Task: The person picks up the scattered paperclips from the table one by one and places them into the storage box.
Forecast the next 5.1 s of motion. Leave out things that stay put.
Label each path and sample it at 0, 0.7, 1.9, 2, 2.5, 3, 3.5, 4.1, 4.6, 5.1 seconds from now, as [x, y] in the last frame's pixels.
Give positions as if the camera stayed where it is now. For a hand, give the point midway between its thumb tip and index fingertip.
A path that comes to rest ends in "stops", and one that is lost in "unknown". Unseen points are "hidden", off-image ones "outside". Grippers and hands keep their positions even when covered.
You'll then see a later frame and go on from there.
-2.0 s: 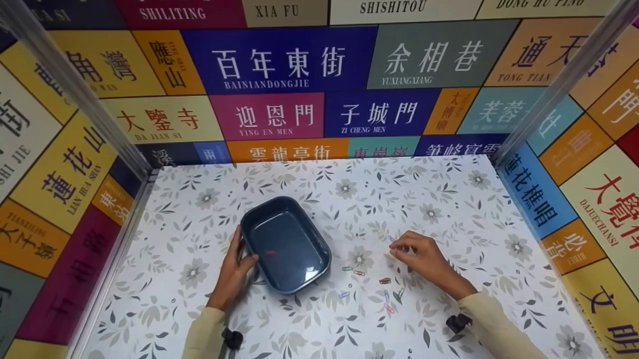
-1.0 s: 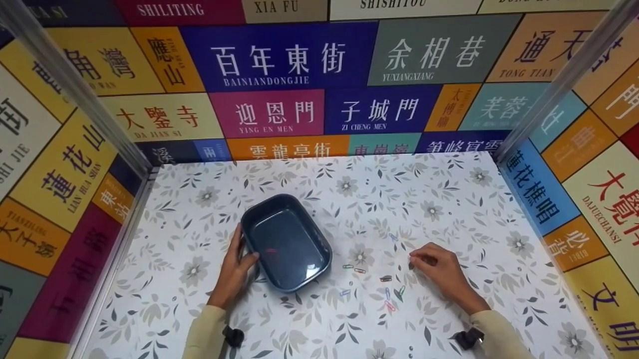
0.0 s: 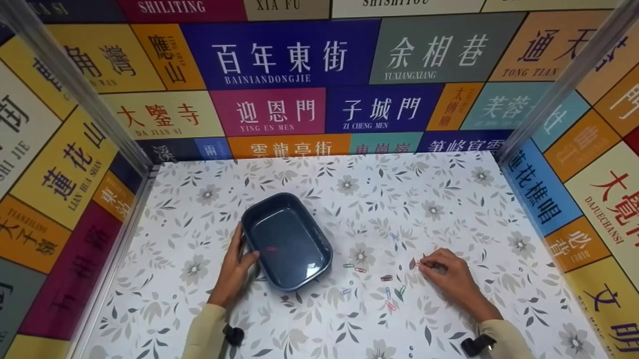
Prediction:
pink paperclip: [417, 264] [418, 264] [417, 262] [416, 261] [404, 257] [387, 253] [369, 249] [352, 249] [341, 246] [328, 243]
right hand: [425, 260] [425, 261] [423, 259] [421, 258] [410, 256] [394, 250] [377, 248] [359, 246] [349, 241] [337, 241]

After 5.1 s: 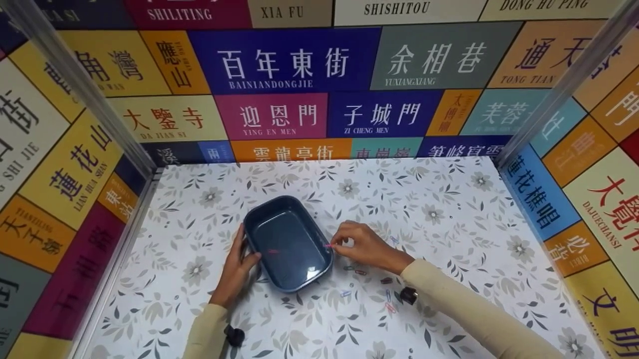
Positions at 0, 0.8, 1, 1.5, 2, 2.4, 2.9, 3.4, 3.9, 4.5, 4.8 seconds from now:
pink paperclip: [329, 245] [302, 252] [296, 253] [285, 261] [277, 267] [274, 268] [270, 265] hidden hidden [287, 255] [287, 255]
right hand: [338, 243] [311, 248] [305, 249] [294, 257] [286, 262] [283, 264] [280, 260] [277, 258] [281, 253] [294, 244] [303, 239]

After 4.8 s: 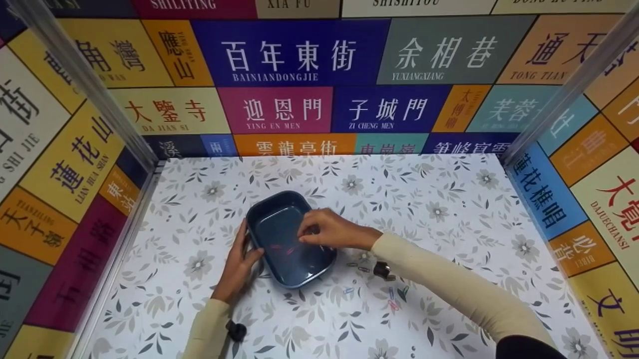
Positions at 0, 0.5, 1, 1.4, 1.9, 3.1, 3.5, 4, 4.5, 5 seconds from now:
right hand: [306, 235] [326, 228] [358, 217] [381, 215] [393, 222] [404, 234] [405, 235] [406, 235] [406, 233] [399, 229]

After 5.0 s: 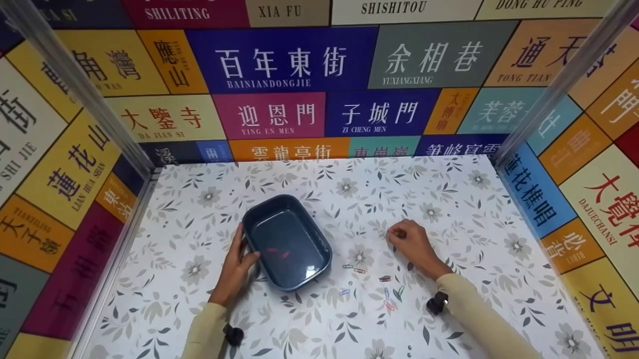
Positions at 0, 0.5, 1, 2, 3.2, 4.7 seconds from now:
lavender paperclip: [384, 234] [370, 231] [354, 228] [317, 225] [285, 227] [260, 226]
right hand: [394, 230] [379, 227] [364, 225] [328, 222] [297, 221] [272, 228]

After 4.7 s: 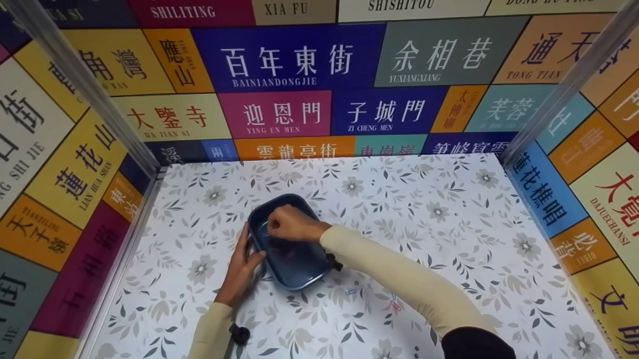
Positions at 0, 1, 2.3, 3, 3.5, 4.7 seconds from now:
right hand: [278, 227] [272, 226] [274, 223] [279, 230] [294, 239] [343, 255]

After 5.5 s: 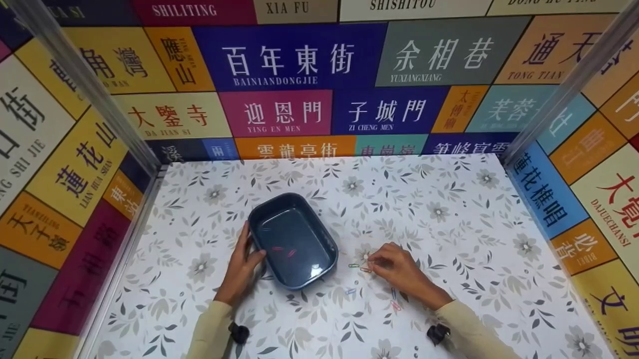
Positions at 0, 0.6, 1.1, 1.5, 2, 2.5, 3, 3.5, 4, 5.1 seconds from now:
dark red paperclip: [365, 270] [365, 270] [365, 270] [365, 269] [365, 268] [365, 268] [366, 264] [357, 257] [342, 247] [319, 233]
right hand: [375, 260] [373, 266] [374, 268] [374, 268] [374, 266] [375, 265] [376, 262] [368, 253] [350, 244] [327, 228]

